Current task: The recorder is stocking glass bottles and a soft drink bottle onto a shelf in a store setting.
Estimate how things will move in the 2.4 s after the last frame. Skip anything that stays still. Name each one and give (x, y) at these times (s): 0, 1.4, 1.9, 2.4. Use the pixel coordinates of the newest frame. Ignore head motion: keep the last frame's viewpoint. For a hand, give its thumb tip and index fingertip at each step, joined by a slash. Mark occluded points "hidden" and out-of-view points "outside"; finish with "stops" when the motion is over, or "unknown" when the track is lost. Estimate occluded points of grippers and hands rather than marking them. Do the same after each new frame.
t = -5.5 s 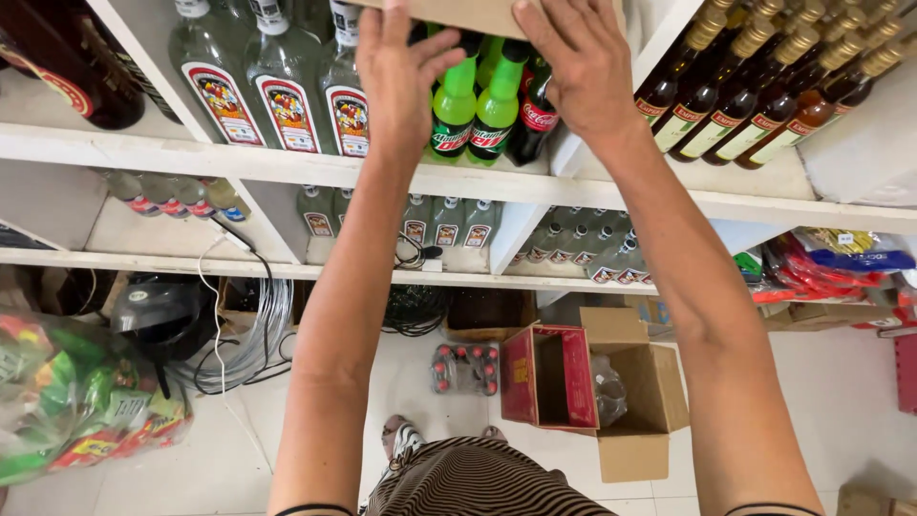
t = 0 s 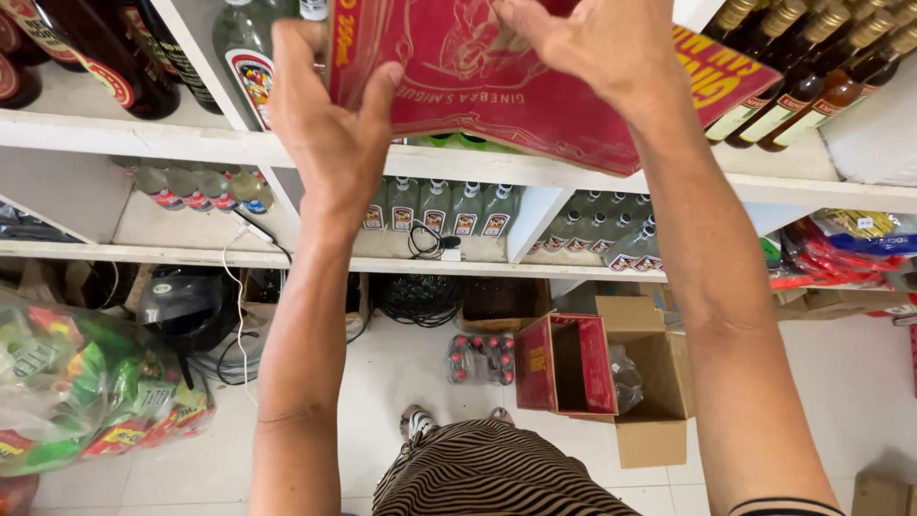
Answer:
red Ginebra cardboard sheet: (509, 75) (494, 184) (523, 245) (523, 275)
left hand: (394, 61)/(337, 46) (456, 212)/(441, 181) (455, 206)/(456, 191) (455, 212)/(458, 192)
right hand: (508, 6)/(523, 9) (538, 147)/(535, 111) (529, 168)/(525, 124) (548, 170)/(544, 149)

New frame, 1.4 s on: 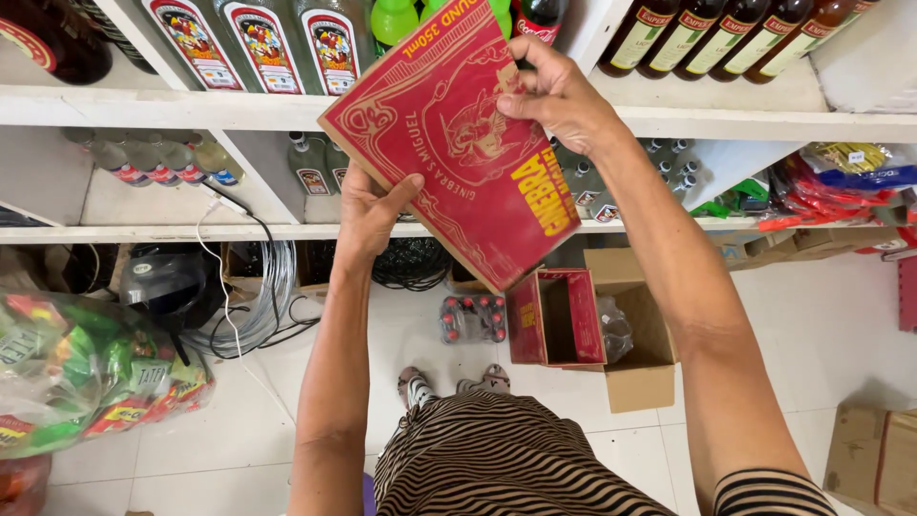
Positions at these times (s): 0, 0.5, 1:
red Ginebra cardboard sheet: (456, 146) (492, 210) (492, 241)
left hand: (418, 178)/(399, 146) (418, 172)/(417, 156) (418, 179)/(418, 156)
right hand: (498, 103)/(493, 63) (495, 128)/(487, 79) (513, 128)/(507, 106)

